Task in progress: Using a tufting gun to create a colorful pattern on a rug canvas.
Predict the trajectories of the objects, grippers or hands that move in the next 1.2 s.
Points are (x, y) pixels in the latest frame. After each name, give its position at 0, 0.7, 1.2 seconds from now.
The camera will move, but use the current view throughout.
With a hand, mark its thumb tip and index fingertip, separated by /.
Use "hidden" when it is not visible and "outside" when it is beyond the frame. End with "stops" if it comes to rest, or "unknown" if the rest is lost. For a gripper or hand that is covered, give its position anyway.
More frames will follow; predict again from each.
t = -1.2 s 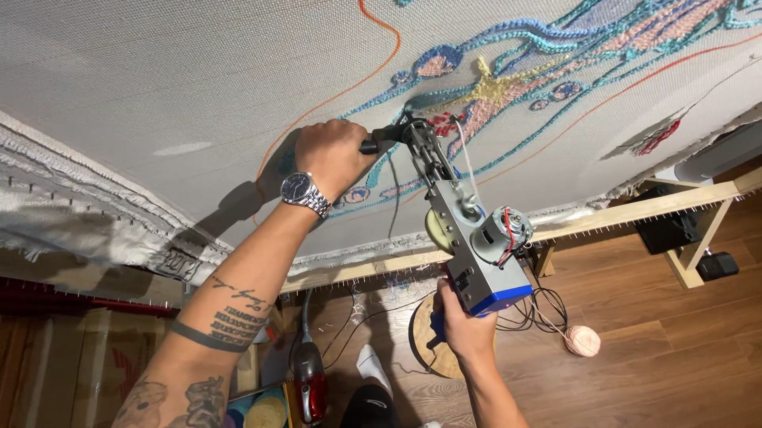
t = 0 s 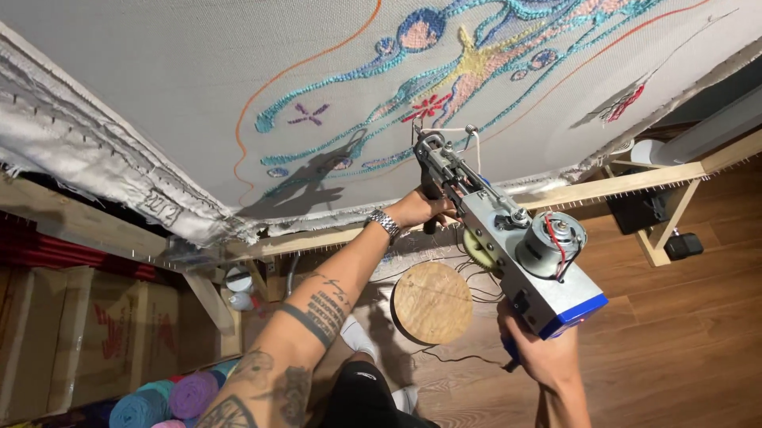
grey and blue tufting gun: (510, 235) (492, 252) (377, 305)
left hand: (452, 205)/(458, 203) (435, 214)/(438, 217) (380, 216)/(395, 218)
right hand: (505, 317)/(510, 301) (560, 355)/(507, 282) (405, 154)/(408, 121)

